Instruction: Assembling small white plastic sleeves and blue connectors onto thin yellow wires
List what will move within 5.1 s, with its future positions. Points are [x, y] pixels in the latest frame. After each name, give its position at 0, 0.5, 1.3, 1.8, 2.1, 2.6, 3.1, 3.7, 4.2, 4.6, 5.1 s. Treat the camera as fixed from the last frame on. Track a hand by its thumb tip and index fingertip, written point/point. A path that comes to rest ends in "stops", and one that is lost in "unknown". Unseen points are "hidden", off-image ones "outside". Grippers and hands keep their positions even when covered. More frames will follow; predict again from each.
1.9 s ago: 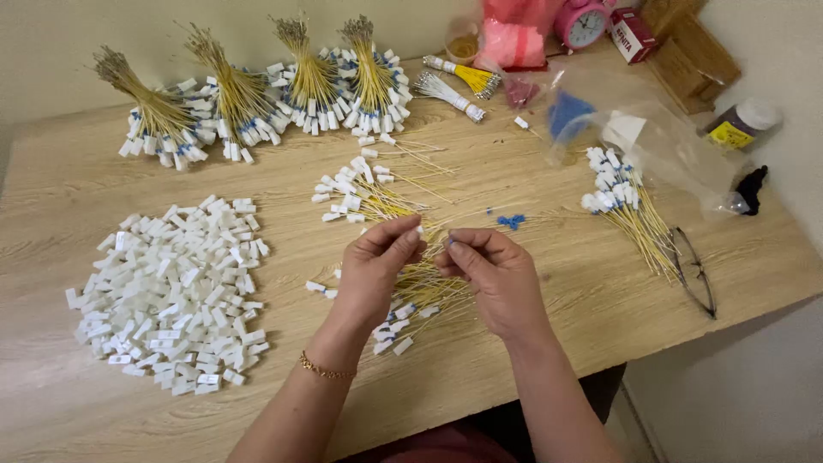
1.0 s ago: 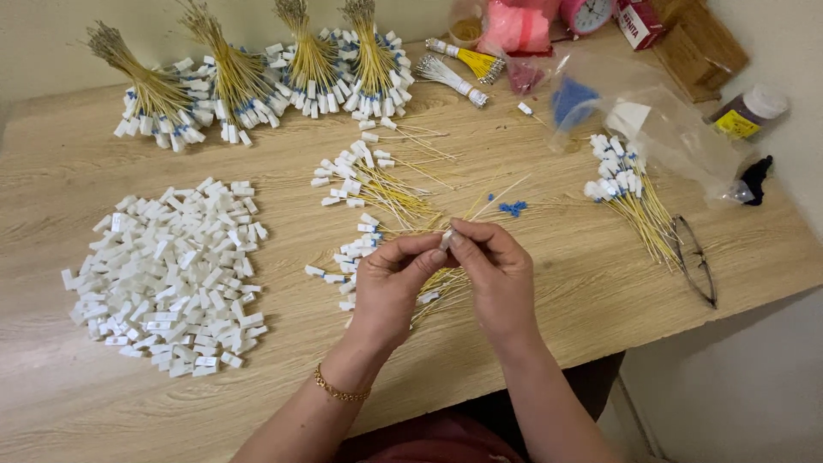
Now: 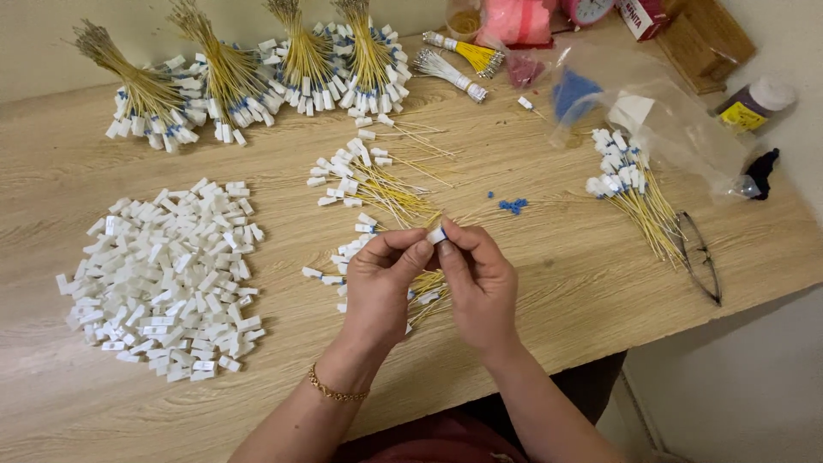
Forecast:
yellow wire pair with white sleeve: [441, 231] [406, 250] hidden hidden hidden hidden hidden hidden hidden hidden hidden
yellow wire pair with white sleeve: hidden hidden hidden [400, 158] [424, 191] [458, 196] [458, 202] [449, 204] [437, 213] hidden hidden
small blue connector: hidden hidden hidden hidden [442, 206] [440, 217] [439, 223] [433, 227] [422, 233] hidden hidden
left hand: [426, 243]/[423, 232] [391, 254]/[390, 242] [381, 157]/[383, 155] [386, 160]/[393, 149] [412, 203]/[419, 189] [432, 236]/[423, 211] [443, 244]/[430, 220] [430, 237]/[417, 221] [425, 243]/[417, 220] [386, 221]/[388, 214] [391, 171]/[389, 170]
right hand: [451, 248]/[449, 225] [481, 217]/[479, 205] [485, 194]/[486, 195] [463, 206]/[465, 197] [440, 215]/[440, 204] [438, 226]/[445, 212] [442, 229]/[444, 221] [438, 233]/[433, 217] [426, 253]/[422, 227] [510, 216]/[508, 206] [514, 221]/[510, 214]

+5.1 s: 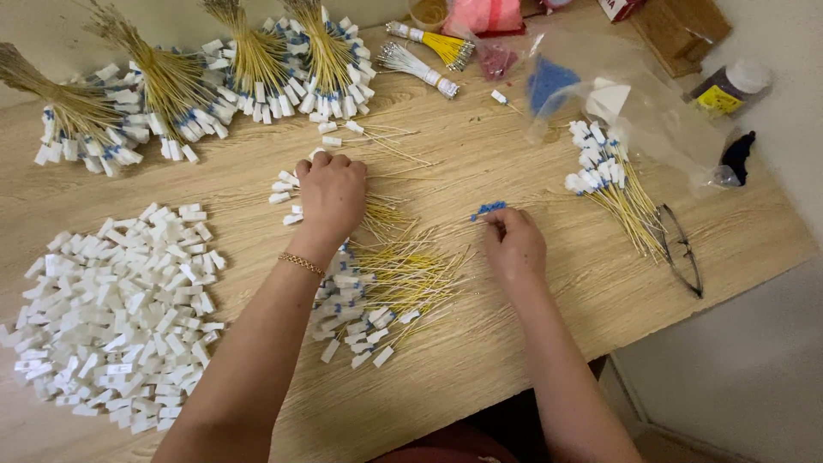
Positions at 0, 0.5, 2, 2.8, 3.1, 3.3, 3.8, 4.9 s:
yellow wire pair with white sleeve: [379, 184] [380, 179] [449, 227] [432, 235] [399, 267] hidden hidden hidden
small blue connector: hidden hidden [427, 247] [416, 255] [398, 266] hidden hidden hidden
left hand: [359, 182]/[358, 180] [367, 177]/[369, 177] [419, 264]/[423, 239] [409, 264]/[415, 244] [390, 274]/[400, 259] [359, 273]/[364, 260] [340, 146]/[336, 141] [346, 160]/[342, 157]
right hand: [493, 228]/[489, 221] [468, 223]/[471, 221] [437, 244]/[432, 241] [426, 257]/[423, 251] [407, 271]/[402, 262] [458, 253]/[457, 240] [489, 227]/[484, 215] [466, 232]/[467, 228]

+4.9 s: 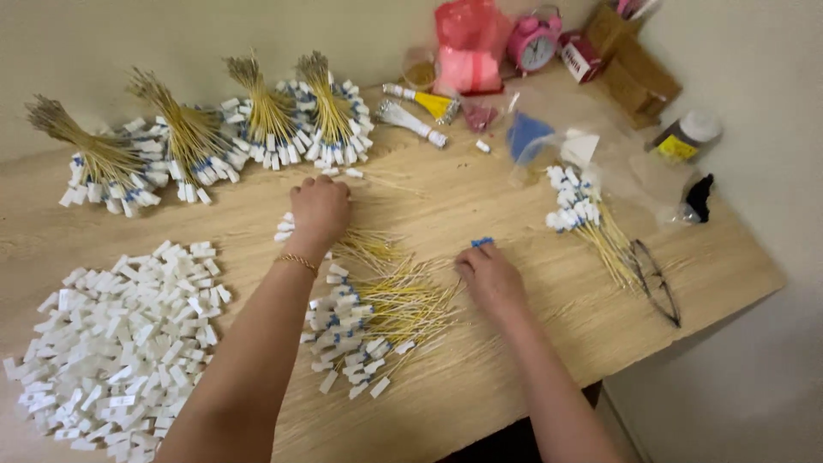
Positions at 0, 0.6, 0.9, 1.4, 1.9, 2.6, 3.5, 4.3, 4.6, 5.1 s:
yellow wire pair with white sleeve: [360, 195] [426, 239] [436, 278] [442, 273] [428, 278] hidden hidden hidden hidden hidden
yellow wire pair with white sleeve: [379, 183] [379, 183] [379, 183] [379, 183] [379, 183] [379, 183] [377, 178] [432, 234] [459, 275] [456, 275]
left hand: [348, 201]/[344, 199] [395, 254]/[394, 240] [397, 283]/[402, 274] [416, 304]/[405, 274] [409, 300]/[397, 282] [360, 321]/[363, 304] [364, 184]/[362, 180] [411, 260]/[403, 241] [420, 290]/[422, 272] [430, 311]/[422, 291]
right hand: [459, 266]/[459, 262] [431, 274]/[426, 266] [424, 292]/[423, 277] [427, 294]/[423, 285] [424, 298]/[414, 285] [465, 279]/[461, 264] [473, 247]/[477, 248] [446, 286]/[443, 280] [434, 300]/[437, 286] [442, 295]/[439, 286]

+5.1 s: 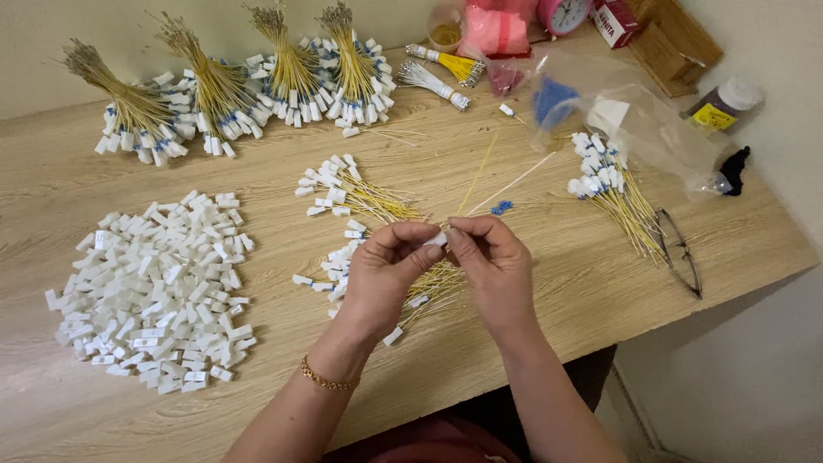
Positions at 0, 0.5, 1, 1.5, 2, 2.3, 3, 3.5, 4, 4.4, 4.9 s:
yellow wire pair with white sleeve: [467, 213] [454, 224] [443, 226] hidden hidden hidden hidden hidden hidden hidden hidden
yellow wire pair with white sleeve: hidden hidden hidden hidden [369, 130] [373, 137] [430, 186] [453, 231] [457, 230] [451, 233] [433, 231]
small blue connector: [447, 228] [437, 232] [425, 237] hidden hidden hidden hidden hidden hidden hidden hidden
small blue connector: hidden hidden hidden hidden hidden hidden hidden [447, 240] [446, 239] [441, 240] [428, 241]
left hand: [439, 249]/[432, 229] [430, 243]/[420, 230] [419, 245]/[411, 234] [370, 210]/[372, 203] [352, 136]/[353, 130] [356, 142]/[356, 137] [413, 196]/[413, 177] [427, 245]/[428, 230] [441, 257]/[433, 244] [431, 252]/[422, 244] [418, 251]/[409, 243]
right hand: [451, 231]/[449, 223] [444, 237]/[438, 223] [432, 246]/[427, 231] [503, 216]/[509, 210] [491, 207]/[497, 207] [493, 206]/[500, 208] [470, 220]/[468, 214] [444, 247]/[446, 238] [449, 243]/[449, 233] [449, 248]/[447, 231] [432, 252]/[431, 228]

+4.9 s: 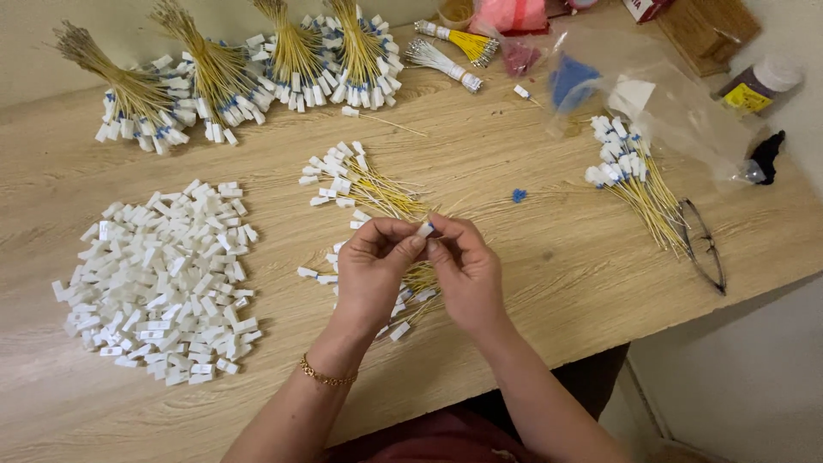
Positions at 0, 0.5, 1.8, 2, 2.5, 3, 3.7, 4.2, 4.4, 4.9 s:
yellow wire pair with white sleeve: [378, 120] [378, 120] [378, 127] [378, 127] [443, 172] [448, 214] [448, 229] [453, 220] [463, 217] [463, 220]
small blue connector: hidden hidden hidden hidden hidden hidden hidden hidden [475, 231] [454, 228]
left hand: [421, 239]/[412, 230] [426, 240]/[417, 231] [358, 120]/[357, 109] [359, 128]/[360, 121] [407, 176]/[409, 164] [397, 219]/[401, 203] [410, 237]/[408, 220] [410, 230]/[410, 212] [427, 237]/[423, 217] [441, 247]/[430, 226]
right hand: [436, 240]/[435, 215] [435, 247]/[435, 221] [513, 207]/[522, 206] [536, 206]/[535, 201] [514, 208]/[523, 208] [527, 218]/[524, 210] [521, 211]/[526, 208] [511, 225]/[509, 222] [471, 239]/[477, 220] [453, 232]/[452, 222]

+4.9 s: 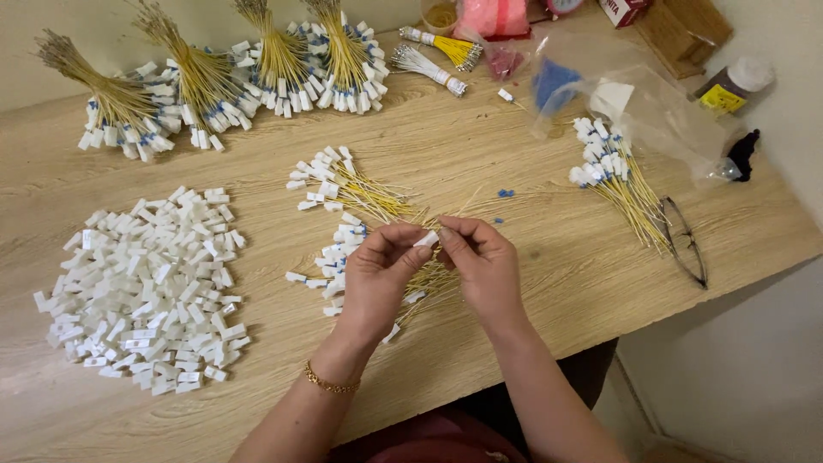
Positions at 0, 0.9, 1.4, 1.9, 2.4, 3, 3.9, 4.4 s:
left hand: [429, 248]/[418, 227] [439, 244]/[429, 228] [430, 243]/[421, 232] [425, 244]/[417, 237] [421, 245]/[415, 239] [343, 186]/[348, 179] [330, 161]/[333, 148] [327, 139]/[328, 132]
right hand: [440, 233]/[440, 222] [453, 229]/[448, 220] [445, 234]/[442, 225] [432, 243]/[431, 224] [432, 250]/[432, 227] [503, 225]/[505, 212] [508, 220]/[510, 220] [501, 217]/[493, 220]

